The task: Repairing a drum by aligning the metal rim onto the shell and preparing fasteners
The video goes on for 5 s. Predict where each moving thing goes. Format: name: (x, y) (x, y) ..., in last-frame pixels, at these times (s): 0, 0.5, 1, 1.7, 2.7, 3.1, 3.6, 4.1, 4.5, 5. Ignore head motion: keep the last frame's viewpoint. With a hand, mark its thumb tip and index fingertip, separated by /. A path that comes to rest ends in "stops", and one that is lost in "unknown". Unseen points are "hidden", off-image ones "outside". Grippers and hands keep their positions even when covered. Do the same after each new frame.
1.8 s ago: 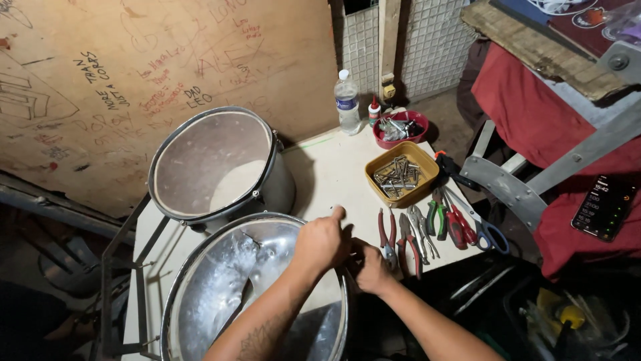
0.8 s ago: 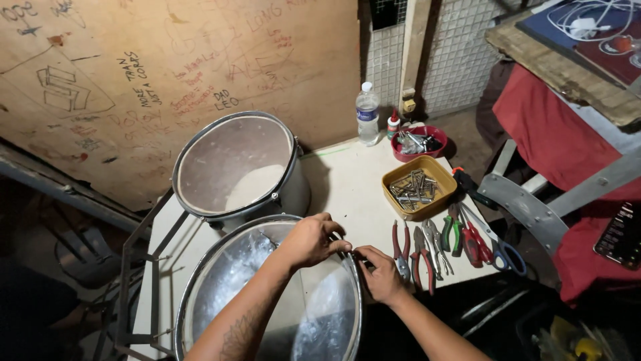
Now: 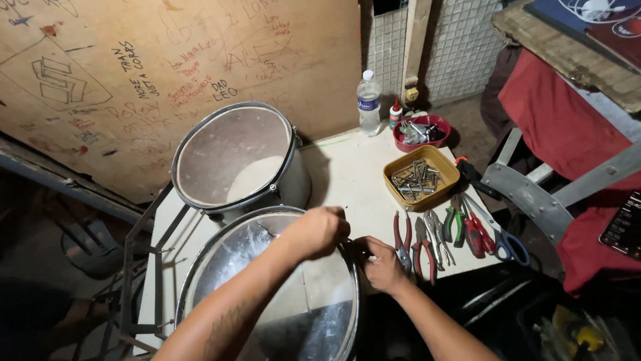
left hand: (340, 232)/(340, 235) (338, 246)/(333, 247) (338, 244)/(342, 245) (361, 249)/(347, 244) (367, 228)/(357, 215) (345, 223)/(343, 223) (355, 243)/(337, 237) (357, 243)/(343, 233) (353, 240)/(338, 232) (349, 228)/(338, 231)
right hand: (360, 252)/(349, 252) (355, 249)/(350, 245) (355, 253)/(351, 246) (358, 260)/(353, 249) (360, 260)/(360, 249) (360, 251)/(364, 261) (362, 253)/(356, 245) (363, 255)/(357, 251) (359, 252)/(357, 253) (361, 248)/(355, 245)

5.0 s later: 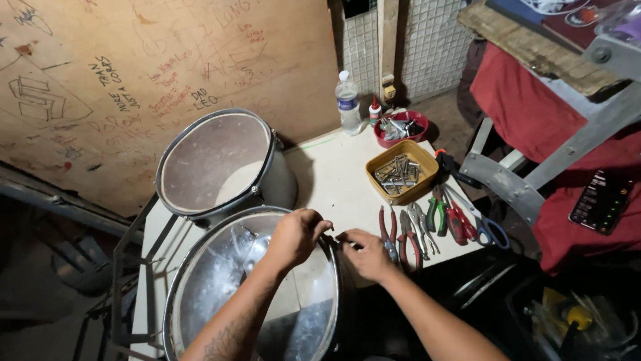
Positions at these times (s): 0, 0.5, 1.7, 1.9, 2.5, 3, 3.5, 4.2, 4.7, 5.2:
left hand: (329, 223)/(319, 227) (328, 235)/(329, 226) (322, 238)/(326, 231) (320, 233)/(323, 234) (326, 233)/(320, 237) (329, 218)/(323, 225) (316, 235)/(313, 231) (323, 241)/(318, 239) (318, 239)/(316, 237) (323, 221)/(314, 234)
right hand: (343, 243)/(337, 239) (338, 228)/(335, 223) (338, 245)/(330, 239) (339, 244)/(331, 236) (334, 245)/(329, 236) (335, 240)/(328, 235) (331, 239)/(324, 239) (325, 241)/(324, 234) (328, 241)/(328, 238) (323, 238)/(323, 235)

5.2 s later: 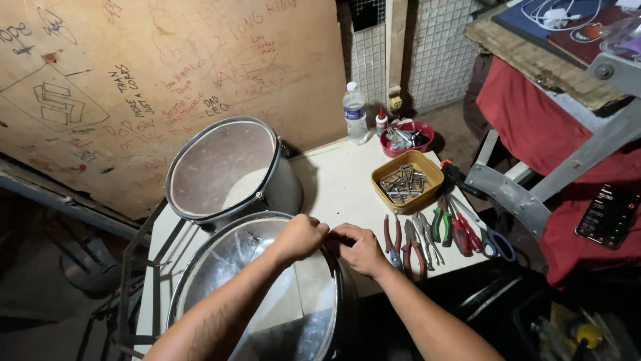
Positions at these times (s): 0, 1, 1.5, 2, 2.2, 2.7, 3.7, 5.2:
small metal drum key: hidden hidden hidden hidden hidden hidden (328, 227) (317, 237)
left hand: (328, 227)/(319, 240) (328, 241)/(321, 242) (330, 228)/(323, 241) (320, 231)/(312, 238) (324, 244)/(326, 243) (331, 231)/(325, 236) (331, 227)/(328, 219) (330, 236)/(326, 236)

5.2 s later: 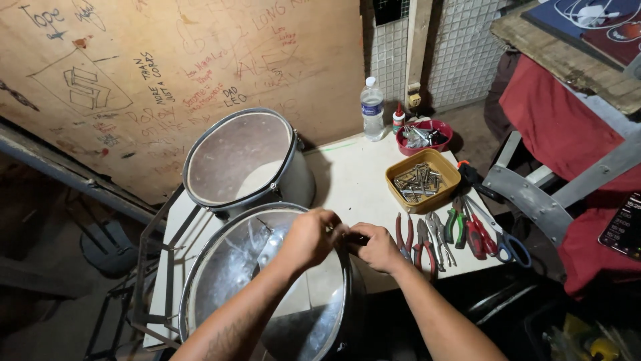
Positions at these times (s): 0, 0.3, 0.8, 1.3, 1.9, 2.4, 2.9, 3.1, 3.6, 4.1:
small metal drum key: (330, 230) (327, 228) (324, 225) (320, 223) (327, 219) (332, 215) hidden hidden hidden hidden
left hand: (342, 229)/(338, 229) (341, 229)/(343, 221) (347, 235)/(339, 232) (339, 219)/(334, 225) (349, 234)/(343, 234) (326, 207)/(327, 208) (325, 237)/(327, 237) (346, 237)/(341, 236) (347, 234)/(349, 233) (351, 235)/(359, 237)
right hand: (349, 246)/(344, 239) (350, 246)/(346, 238) (349, 250)/(346, 244) (348, 245)/(344, 243) (368, 246)/(349, 243) (355, 241)/(350, 234) (348, 244)/(343, 238) (348, 244)/(343, 242) (363, 251)/(356, 240) (362, 242)/(362, 243)

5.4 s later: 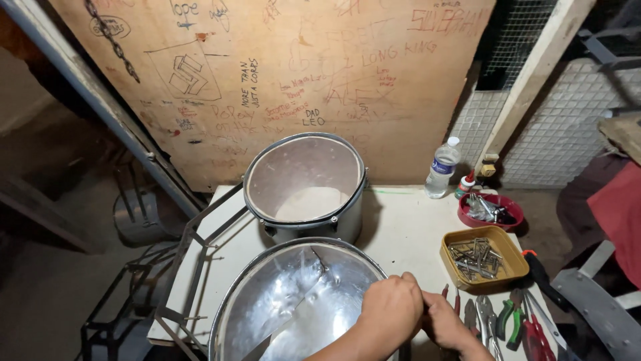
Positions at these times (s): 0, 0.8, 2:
left hand: (408, 298)/(406, 292) (409, 300)/(414, 303) (418, 301)/(418, 308)
right hand: (423, 298)/(403, 308) (416, 302)/(422, 307) (425, 284)/(412, 283)

